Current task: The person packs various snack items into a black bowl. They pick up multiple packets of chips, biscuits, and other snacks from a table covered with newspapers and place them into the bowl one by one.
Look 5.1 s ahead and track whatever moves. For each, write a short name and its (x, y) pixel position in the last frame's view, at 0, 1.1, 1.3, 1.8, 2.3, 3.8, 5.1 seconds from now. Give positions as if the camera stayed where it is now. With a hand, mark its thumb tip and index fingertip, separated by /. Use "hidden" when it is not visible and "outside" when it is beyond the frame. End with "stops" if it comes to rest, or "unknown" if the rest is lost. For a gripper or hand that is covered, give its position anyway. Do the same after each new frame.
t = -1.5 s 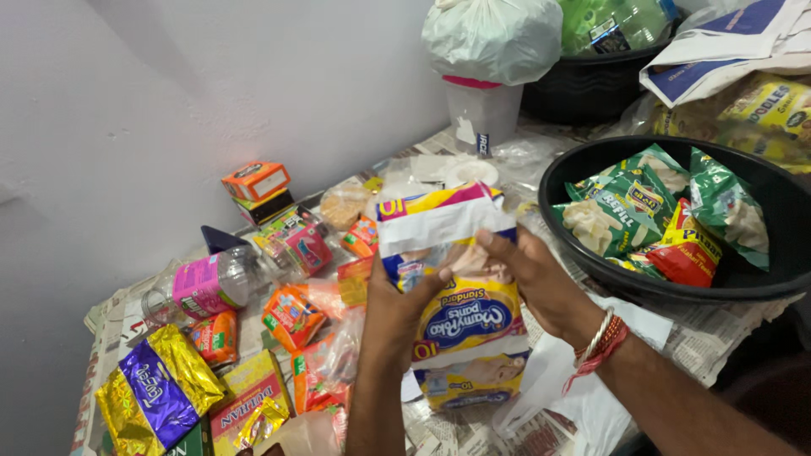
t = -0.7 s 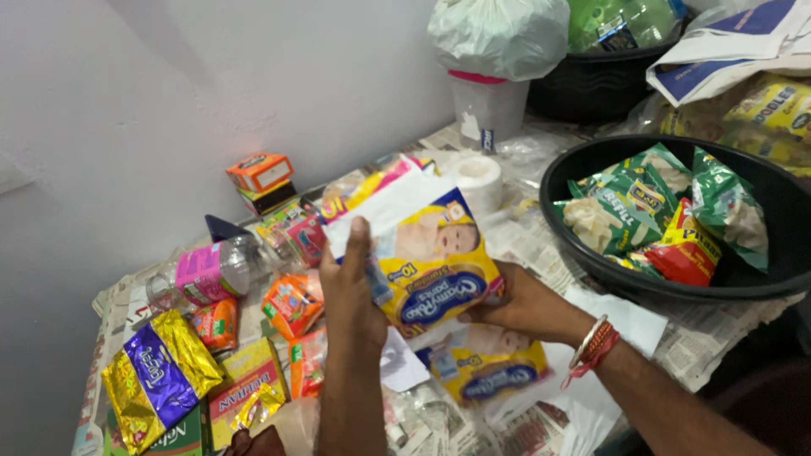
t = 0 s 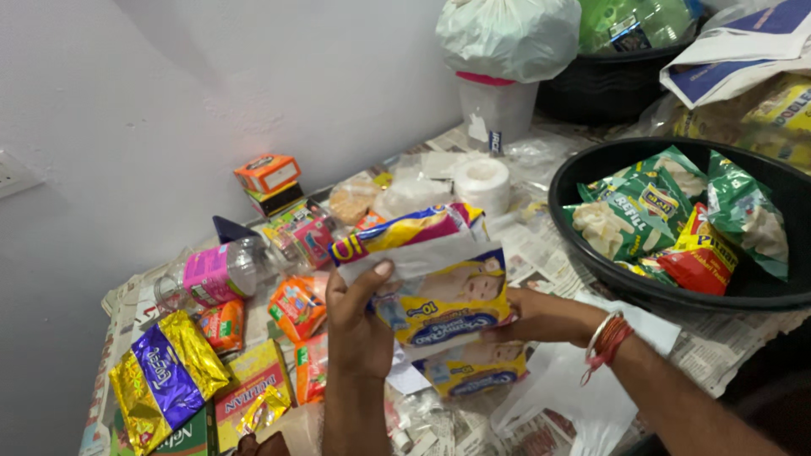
strip of MamyPoko diaper packs: (433, 294) (459, 285) (453, 288) (442, 359) (442, 368) (443, 315) (462, 313)
left hand: (381, 274)/(379, 251) (443, 310)/(424, 259) (438, 296)/(433, 271) (381, 279)/(387, 292) (398, 285)/(405, 279) (429, 289)/(417, 268) (409, 290)/(439, 290)
right hand: (491, 339)/(474, 317) (503, 230)/(485, 198) (504, 225)/(489, 198) (477, 283)/(462, 266) (450, 329)/(447, 306) (459, 285)/(453, 248) (488, 308)/(470, 281)

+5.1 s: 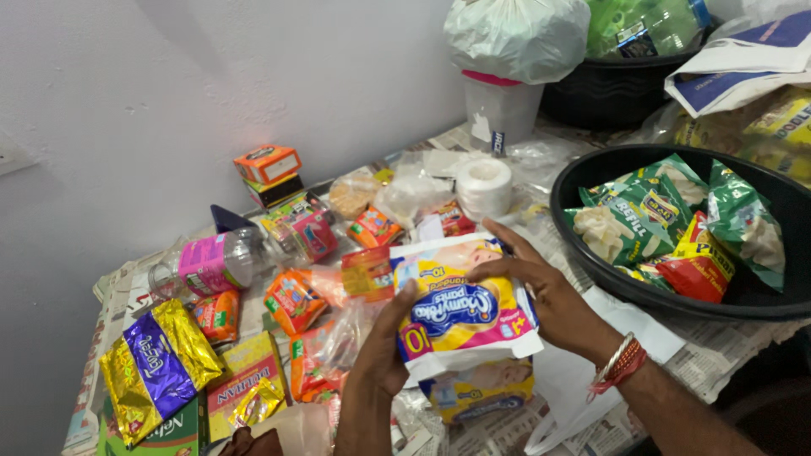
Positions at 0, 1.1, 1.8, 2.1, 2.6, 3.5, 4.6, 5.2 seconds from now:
strip of MamyPoko diaper packs: (464, 310) (480, 230) (464, 307) (466, 318) (478, 315) (418, 276) (641, 172) (595, 158)
large black bowl: (691, 232) (691, 232) (691, 232) (691, 232) (691, 232) (694, 239) (624, 285) (609, 288)
green Refill snack packets: (636, 215) (636, 215) (636, 215) (636, 215) (636, 215) (636, 215) (636, 215) (574, 280)
left hand: (411, 286)/(441, 287) (375, 300)/(404, 316) (381, 294)/(427, 274) (387, 295)/(437, 287) (449, 297)/(444, 276) (379, 267)/(398, 256) (543, 178)/(547, 189) (606, 285)/(586, 246)
right hand: (490, 305)/(473, 278) (517, 218)/(499, 196) (502, 287)/(483, 268) (496, 302)/(492, 252) (494, 288)/(483, 268) (600, 295)/(593, 289) (660, 182)/(669, 146) (618, 174)/(615, 118)

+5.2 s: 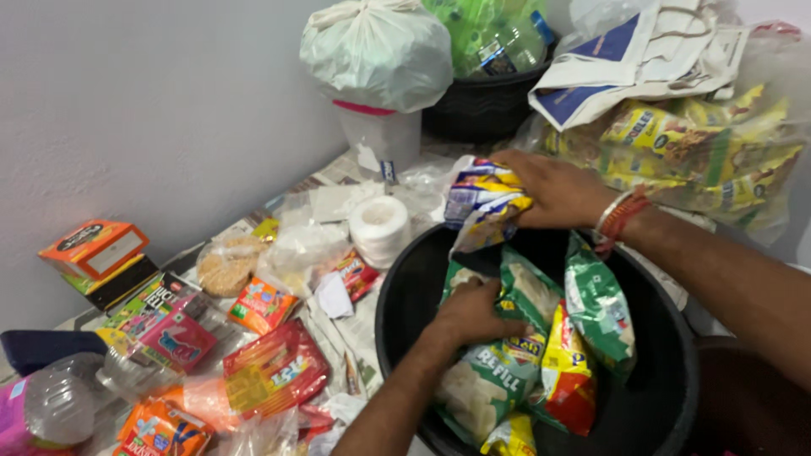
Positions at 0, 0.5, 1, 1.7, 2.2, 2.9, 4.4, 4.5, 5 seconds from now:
strip of MamyPoko diaper packs: (487, 203) (487, 215) (466, 263) (456, 262) (468, 256) stops
green Refill snack packets: (494, 348) (492, 363) (511, 369) (499, 366) (484, 374) (487, 345) (464, 328) stops
red and yellow Sitaara packet: (568, 370) (568, 370) (568, 370) (568, 370) (568, 370) (565, 393) (550, 414) (539, 414) (530, 367)
small yellow snack packet: (509, 437) (509, 437) (509, 437) (509, 437) (509, 437) (509, 437) (492, 433) (504, 438) (488, 442)
left hand: (526, 337)/(497, 287) (511, 333)/(491, 297) (523, 366)/(506, 306) (499, 352)/(465, 306) (453, 355)/(422, 323) (434, 370)/(429, 340) (484, 377)/(461, 370) (491, 384)/(462, 378) (464, 377)/(457, 365)
right hand: (513, 218)/(497, 159) (514, 226)/(501, 175) (489, 265)/(469, 236) (479, 256)/(464, 232) (468, 304)/(456, 276) (550, 358)/(545, 303) (560, 362)/(566, 340) (536, 377)/(541, 360) (508, 454)/(489, 425)

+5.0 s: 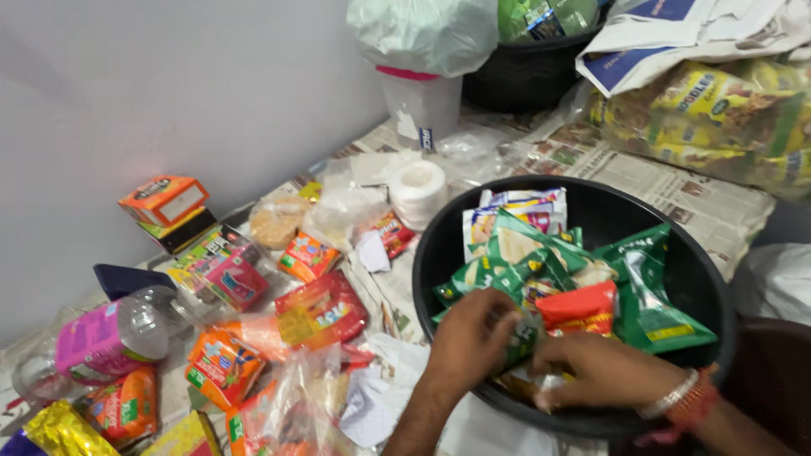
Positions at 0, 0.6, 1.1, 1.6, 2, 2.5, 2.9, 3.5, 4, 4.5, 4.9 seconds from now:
green Refill snack packets: (513, 279) (505, 296) (505, 296) (505, 296) (505, 296) (505, 296) (505, 296) (504, 296) (532, 251) stops
small yellow snack packet: (532, 380) (535, 378) (536, 376) (554, 353) (560, 366) (568, 367) stops
red chips packet: (389, 234) (389, 234) (383, 231) (380, 235) (374, 212) (553, 280) (614, 249) (646, 233) stops
left hand: (513, 317)/(505, 307) (404, 275)/(408, 262) (391, 265)/(386, 248) (371, 258)/(368, 253) (340, 219)/(330, 223) (500, 313)/(497, 302) (511, 343)/(503, 318) (441, 354)/(431, 339) (368, 359)/(360, 351) (309, 327)/(290, 328) (333, 331)/(334, 323)
right hand: (550, 394)/(532, 369) (562, 416)/(545, 407) (555, 413)/(530, 385) (565, 345)/(564, 331) (563, 342)/(578, 323) (606, 226)/(534, 255) (645, 221)/(634, 218) (478, 320)/(482, 278) (456, 348)/(425, 328) (456, 334)/(444, 302) (423, 387)/(407, 352)

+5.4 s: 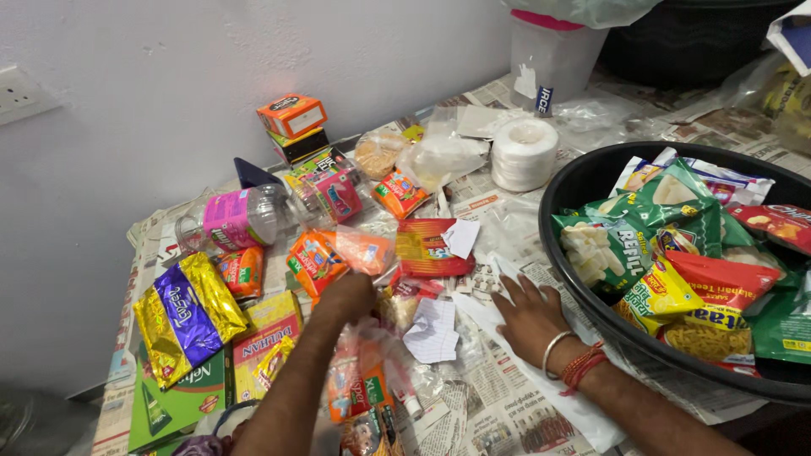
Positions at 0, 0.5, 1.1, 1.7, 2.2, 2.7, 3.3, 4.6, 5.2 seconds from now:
red and yellow Sitaara packet: (713, 308) (713, 308) (713, 308) (713, 308) (741, 302) (722, 305) (707, 319) (694, 300) (651, 277)
small yellow snack packet: (656, 296) (656, 296) (656, 296) (656, 296) (656, 296) (709, 297) (696, 293) outside outside
red bhujia packet: (398, 301) (398, 254) (550, 273) (770, 275) outside (767, 321) (760, 338) (755, 324) (729, 312)
clear plastic bag: (374, 355) (405, 326) (366, 337) stops
left hand: (368, 299)/(364, 307) (389, 249)/(380, 248) (516, 237)/(516, 228) (606, 277)/(608, 267) (666, 286)/(688, 277) (641, 271)/(656, 263) (632, 265)/(647, 255) (685, 305)/(684, 288) (630, 268)/(612, 266)
right hand: (500, 332)/(492, 293) (489, 316)/(492, 272) (585, 256)/(565, 256) (781, 219)/(782, 210) outside outside (716, 285)/(721, 272) (774, 274)/(786, 273) (756, 283)/(754, 274)

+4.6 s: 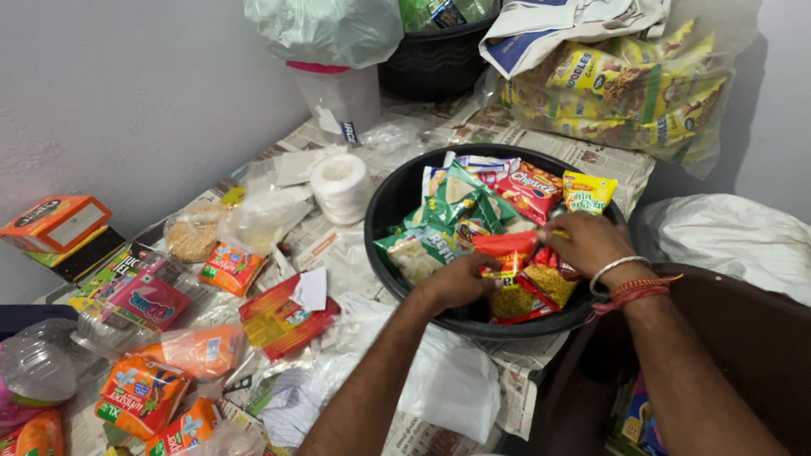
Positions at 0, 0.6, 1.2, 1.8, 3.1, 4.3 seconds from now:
red and yellow Sitaara packet: (509, 276) (473, 271) (480, 265) (481, 282) stops
red bhujia packet: (549, 279) (533, 276) (526, 284) (537, 283) stops
orange Whisper packs: (181, 432) (181, 432) (181, 432) (181, 432) (228, 446) (315, 347)
left hand: (502, 284)/(499, 269) (451, 271)/(441, 274) (487, 303)/(476, 286) (254, 389)/(247, 370) (195, 436)/(172, 403) (300, 345)/(304, 326)
right hand: (543, 238)/(552, 233) (535, 250)/(533, 242) (522, 236)/(524, 218) (326, 388)/(310, 363) outside/(239, 451) (324, 318)/(325, 310)

